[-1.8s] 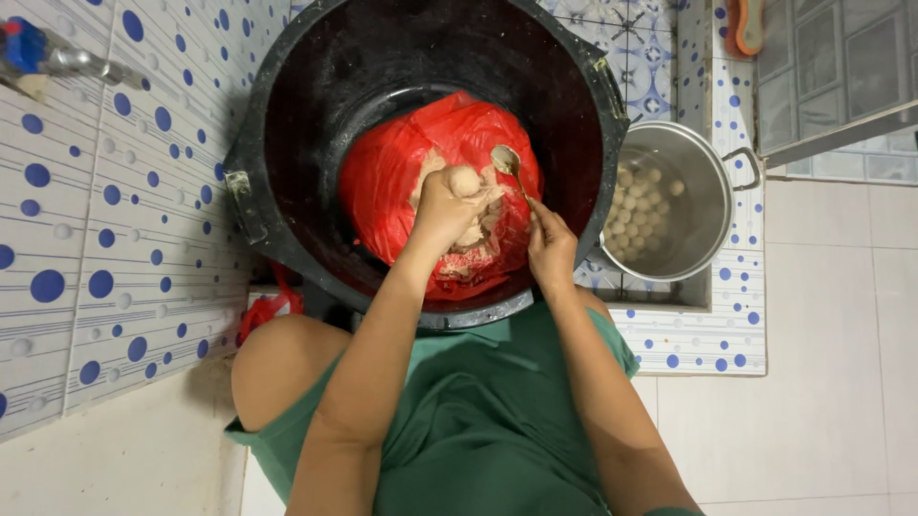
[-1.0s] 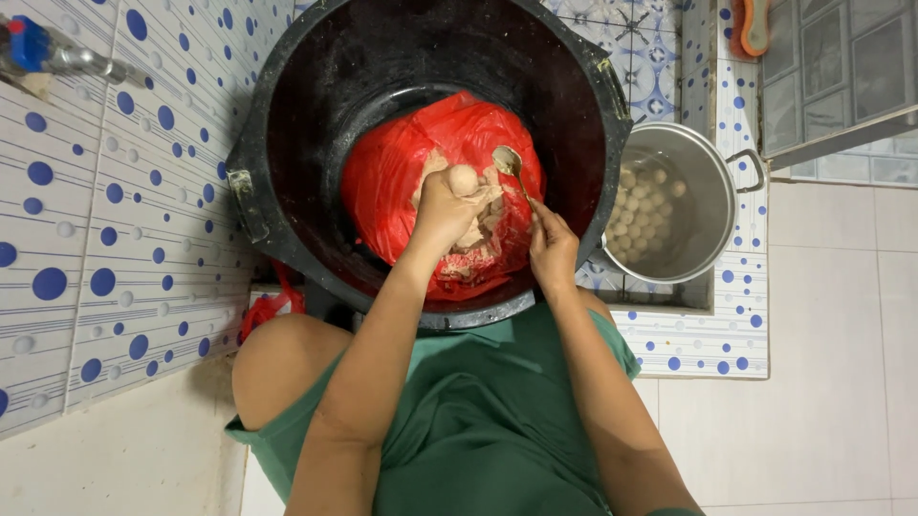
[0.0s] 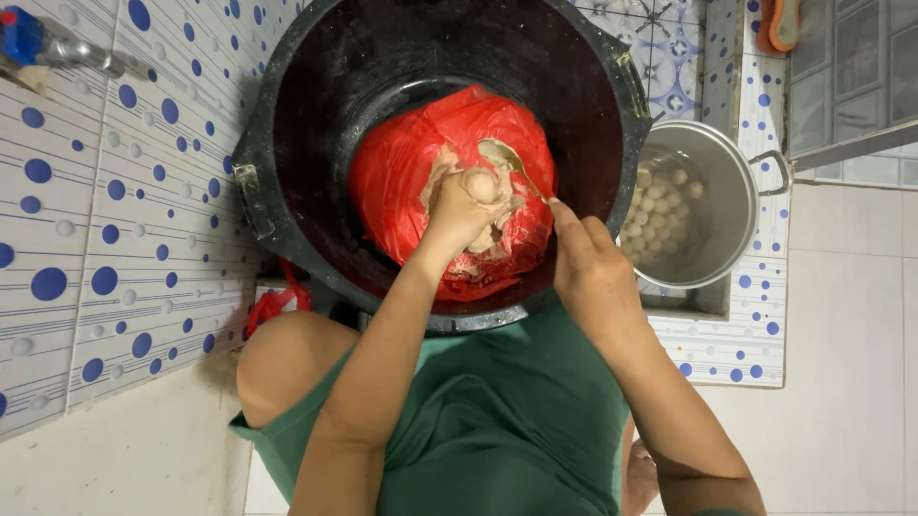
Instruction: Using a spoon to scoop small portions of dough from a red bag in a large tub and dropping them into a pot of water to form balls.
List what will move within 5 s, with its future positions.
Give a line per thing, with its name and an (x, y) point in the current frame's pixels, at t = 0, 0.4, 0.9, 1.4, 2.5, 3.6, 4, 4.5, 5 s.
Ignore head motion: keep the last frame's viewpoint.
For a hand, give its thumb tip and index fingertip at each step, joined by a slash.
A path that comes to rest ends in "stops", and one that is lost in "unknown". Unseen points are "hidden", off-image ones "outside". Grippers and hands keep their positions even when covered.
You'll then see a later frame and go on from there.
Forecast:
gold metal spoon: (518, 168) (504, 196) (624, 196) (672, 226) (532, 237) (527, 186) stops
beige dough ball: (480, 185) (479, 190) (607, 169) hidden hidden hidden hidden hidden hidden
left hand: (517, 209)/(499, 189) (500, 207)/(494, 193) (485, 212)/(484, 205) (490, 211)/(488, 209) (531, 201)/(523, 191) (492, 180)/(479, 179) (509, 193)/(490, 190) (513, 197)/(496, 185) (488, 178)/(485, 184)
right hand: (567, 228)/(553, 206) (543, 245)/(530, 228) (653, 230)/(643, 237) (684, 246)/(681, 241) (556, 250)/(541, 244) (549, 221)/(543, 206) stops

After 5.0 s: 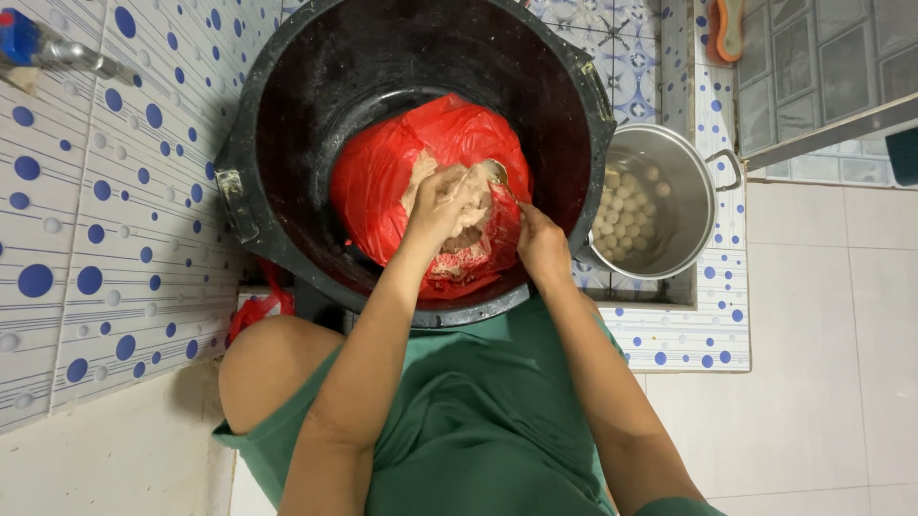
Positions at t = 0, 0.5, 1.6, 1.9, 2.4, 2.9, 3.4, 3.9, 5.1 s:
gold metal spoon: (505, 185) (503, 185) (503, 184) (513, 181) (499, 162) (483, 203) (619, 192) (630, 228) (521, 239)
beige dough ball: (455, 183) (455, 183) (447, 174) (449, 179) (460, 184) (462, 196) (602, 165) (617, 220) hidden
left hand: (470, 174)/(467, 180) (493, 189)/(478, 190) (484, 172)/(469, 192) (481, 175)/(473, 171) (489, 197)/(481, 189) (487, 209)/(479, 207) (463, 214)/(464, 213) (464, 214)/(465, 214) (496, 209)/(475, 197)
right hand: (525, 218)/(520, 204) (525, 219)/(520, 204) (525, 217)/(520, 204) (531, 215)/(525, 204) (539, 212)/(531, 192) (512, 237)/(498, 225) (640, 221)/(632, 213) (645, 245)/(641, 241) (554, 266)/(541, 256)

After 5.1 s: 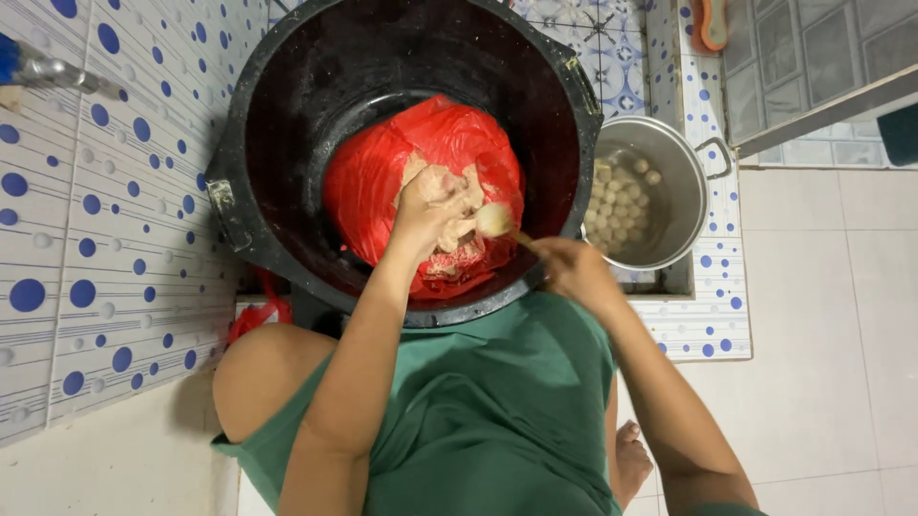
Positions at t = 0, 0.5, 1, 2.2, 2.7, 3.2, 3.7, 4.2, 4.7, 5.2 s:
gold metal spoon: (511, 231) (508, 233) (487, 202) (488, 193) (491, 194) (492, 198) (489, 196) (500, 206) (490, 194) (509, 158)
left hand: (483, 201)/(461, 191) (505, 203)/(492, 202) (458, 175)/(432, 172) (486, 202)/(471, 198) (490, 200)/(476, 186) (469, 171)/(469, 187) (483, 201)/(476, 197) (493, 201)/(478, 184) (506, 205)/(484, 197) (497, 207)/(477, 187)
right hand: (544, 256)/(532, 247) (531, 239)/(520, 236) (511, 227)/(502, 218) (511, 224)/(504, 209) (509, 223)/(502, 208) (509, 223)/(503, 207) (508, 222)/(502, 208) (508, 222)/(503, 208) (508, 222)/(502, 209) (545, 203)/(536, 184)

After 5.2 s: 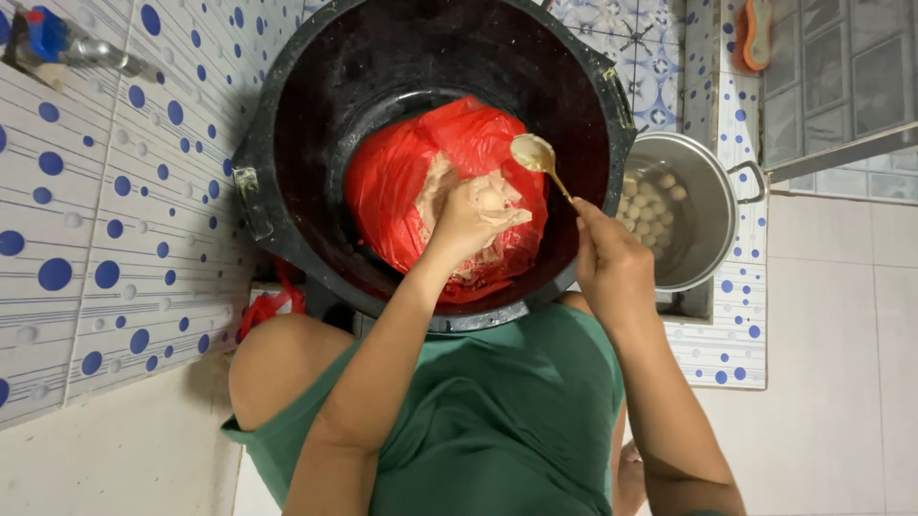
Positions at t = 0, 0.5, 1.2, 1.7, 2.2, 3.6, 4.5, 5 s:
gold metal spoon: (548, 168) (508, 188) (562, 228) (648, 234) (614, 210) (501, 257) (485, 262) (536, 200)
beige dough ball: (488, 198) (478, 194) (543, 203) hidden hidden hidden hidden hidden
left hand: (528, 216)/(508, 194) (522, 208)/(497, 210) (481, 229)/(484, 221) (479, 224)/(482, 220) (513, 210)/(499, 197) (449, 181)/(479, 203) (445, 202)/(474, 220) (461, 199)/(448, 208)
right hand: (581, 217)/(573, 197) (559, 241)/(543, 219) (593, 258)/(584, 270) (660, 252)/(657, 248) (629, 249)/(624, 247) (526, 293)/(517, 266) (535, 308)/(516, 281) (562, 247)/(553, 227)

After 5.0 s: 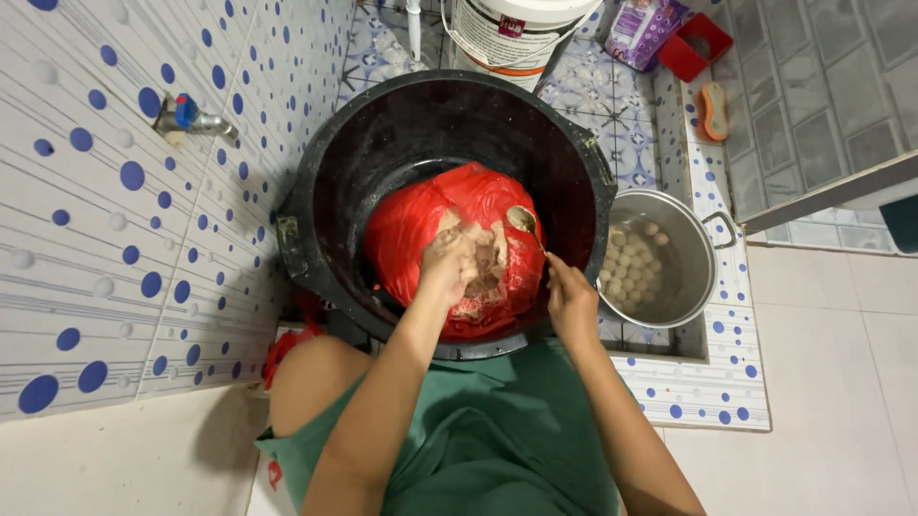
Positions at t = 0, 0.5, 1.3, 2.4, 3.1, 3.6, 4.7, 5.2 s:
left hand: (469, 232)/(458, 238) (484, 225)/(487, 237) (497, 235)/(483, 243) (485, 234)/(488, 248) (518, 251)/(496, 244) (513, 257)/(498, 242) (510, 261)/(495, 263) (514, 252)/(500, 245)
right hand: (556, 274)/(547, 256) (540, 263)/(534, 246) (540, 263)/(533, 248) (537, 264)/(532, 250) (538, 264)/(531, 249) (538, 265)/(531, 250) (537, 265)/(531, 251) (564, 263)/(554, 248)

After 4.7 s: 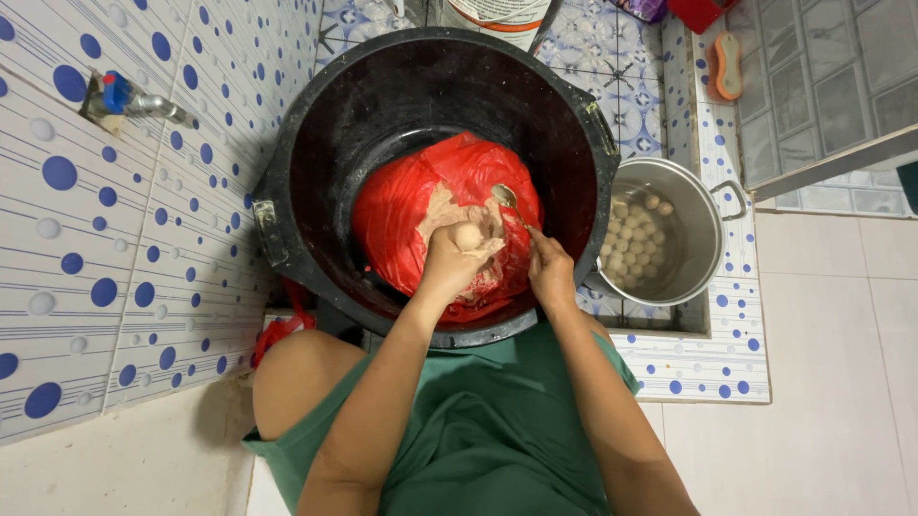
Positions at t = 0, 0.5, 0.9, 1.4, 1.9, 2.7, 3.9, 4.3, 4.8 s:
gold metal spoon: (514, 209) (530, 204) (502, 222) (494, 243) (609, 233) (657, 213) (545, 195) stops
beige dough ball: (466, 235) (472, 231) (471, 234) (472, 239) (593, 206) hidden hidden hidden hidden
left hand: (504, 243)/(488, 247) (507, 236)/(492, 229) (508, 253)/(486, 234) (489, 254)/(487, 243) (474, 261)/(474, 252) (468, 253)/(471, 247) (483, 262)/(478, 248) (483, 266)/(472, 259) (485, 270)/(468, 258)
right hand: (535, 244)/(528, 228) (562, 246)/(552, 229) (552, 265)/(537, 249) (524, 278)/(512, 268) (633, 262)/(626, 270) (669, 246)/(665, 235) (561, 237)/(557, 218) stops

